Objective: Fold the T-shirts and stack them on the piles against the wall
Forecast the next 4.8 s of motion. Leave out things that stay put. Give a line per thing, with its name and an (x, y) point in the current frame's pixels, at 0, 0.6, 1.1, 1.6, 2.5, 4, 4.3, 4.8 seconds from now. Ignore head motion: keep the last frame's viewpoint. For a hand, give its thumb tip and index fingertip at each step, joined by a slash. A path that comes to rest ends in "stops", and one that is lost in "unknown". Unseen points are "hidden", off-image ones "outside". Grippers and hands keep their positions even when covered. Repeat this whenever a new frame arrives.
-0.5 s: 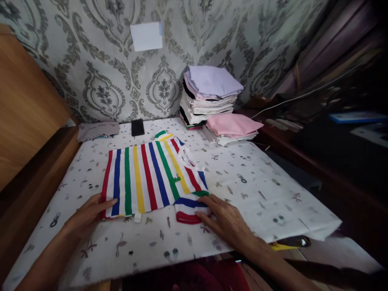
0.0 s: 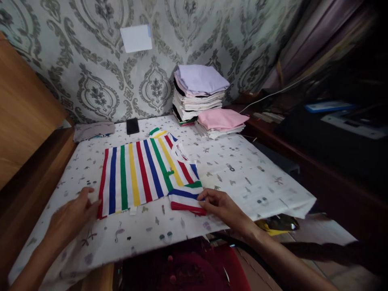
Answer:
multicolour striped T-shirt: (147, 173) (145, 164) (149, 176) (153, 173) (149, 178) (150, 180) (150, 181) (154, 179)
left hand: (105, 202)/(98, 194) (184, 185)/(190, 170) (121, 155)/(120, 149) unknown
right hand: (195, 201)/(198, 202) (183, 163)/(181, 166) (169, 140)/(165, 138) (164, 140)/(161, 140) (167, 134)/(162, 132) (172, 144)/(168, 140) (176, 142)/(172, 138) (165, 161)/(160, 152)

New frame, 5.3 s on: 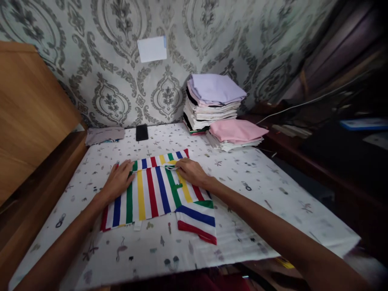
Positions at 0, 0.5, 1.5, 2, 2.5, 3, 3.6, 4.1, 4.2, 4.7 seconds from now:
multicolour striped T-shirt: (155, 190) (162, 193) (153, 179) (153, 179) (152, 178) (153, 178) (151, 176) (154, 175) (154, 174) (165, 171)
left hand: (135, 172)/(135, 163) (162, 188)/(165, 174) (116, 187)/(115, 187) (120, 190)/(118, 187) unknown
right hand: (178, 168)/(174, 169) (186, 173)/(183, 175) (191, 159)/(194, 162) (208, 167)/(205, 166) (198, 173)/(197, 167) (202, 175)/(196, 170) (171, 177)/(168, 165) (111, 208)/(108, 205) (112, 205)/(108, 202) (150, 190)/(155, 187)

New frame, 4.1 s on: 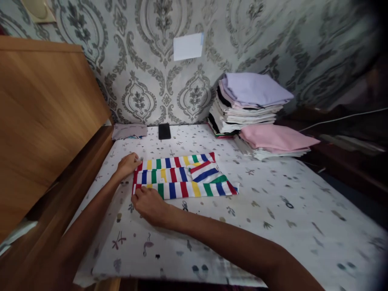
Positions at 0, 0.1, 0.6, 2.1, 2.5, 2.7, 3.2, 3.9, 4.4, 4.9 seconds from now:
multicolour striped T-shirt: (179, 176) (178, 175) (194, 174) (195, 175) (197, 175) (197, 175) (197, 175) (197, 177) (202, 178) (228, 179)
left hand: (140, 161)/(138, 160) (141, 161)/(138, 161) (174, 149)/(170, 149) (175, 196)/(174, 183) (170, 167)/(170, 160) (164, 160)/(166, 158) (166, 159)/(166, 160) (165, 173)/(159, 175) (191, 173)/(180, 172) (241, 167)/(232, 168)
right hand: (138, 204)/(135, 200) (139, 201)/(134, 197) (179, 192)/(185, 189) (195, 183)/(193, 185) (173, 175)/(174, 163) (173, 175)/(175, 163) (173, 175)/(176, 163) (178, 170)/(177, 162) (216, 165)/(209, 166) (233, 166)/(230, 167)

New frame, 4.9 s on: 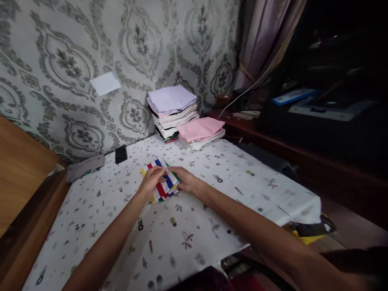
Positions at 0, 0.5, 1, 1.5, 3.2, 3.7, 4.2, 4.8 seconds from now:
multicolour striped T-shirt: (162, 181) (166, 177) (161, 176) (162, 179) (197, 124) (201, 126) stops
grey printed T-shirt: (85, 167) (85, 167) (85, 167) (85, 167) (85, 167) (85, 167) (88, 167) (97, 181)
left hand: (165, 168)/(164, 170) (170, 176)/(168, 167) (164, 177)/(166, 167) (143, 166)/(140, 163) (183, 123)/(177, 121) (176, 146)/(174, 144) (97, 168)/(98, 164) (110, 192)/(107, 189)
right hand: (165, 168)/(163, 170) (175, 173)/(170, 163) (162, 178)/(160, 167) (169, 176)/(167, 167) (206, 117)/(206, 114) (196, 123)/(196, 115) (188, 132)/(189, 130) (143, 181)/(138, 170)

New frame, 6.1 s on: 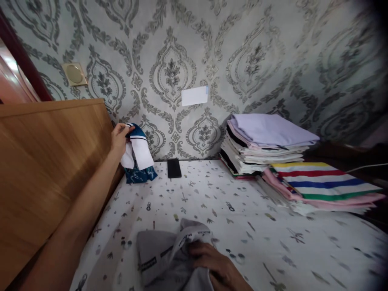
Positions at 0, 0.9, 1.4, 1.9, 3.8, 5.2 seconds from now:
grey printed T-shirt: (173, 257) outside hidden outside (206, 258) (255, 271)
blue and white shirt: (138, 156) (137, 172) stops
left hand: (130, 128)/(128, 129) (157, 253)/(157, 247) (161, 250)/(152, 237) (137, 225)/(132, 214) (153, 197)/(148, 196) outside
right hand: (210, 277)/(194, 267) outside outside/(208, 290) unknown

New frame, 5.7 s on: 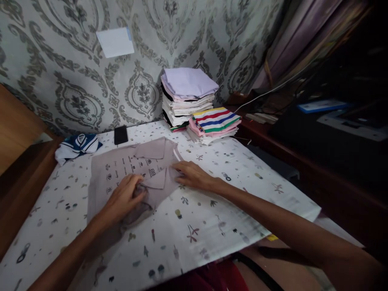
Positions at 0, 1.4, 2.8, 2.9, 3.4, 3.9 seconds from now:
grey printed T-shirt: (133, 178) (141, 185) (145, 188) (145, 187) (146, 181) (147, 182)
left hand: (144, 192)/(145, 185) (93, 251)/(96, 245) (108, 158)/(111, 153) (111, 158)/(114, 155) (138, 156)/(140, 149) (120, 155)/(122, 150)
right hand: (176, 178)/(169, 169) (190, 234)/(185, 229) (161, 152)/(158, 154) (158, 146)/(156, 147) (140, 138)/(136, 134) (159, 140)/(158, 135)

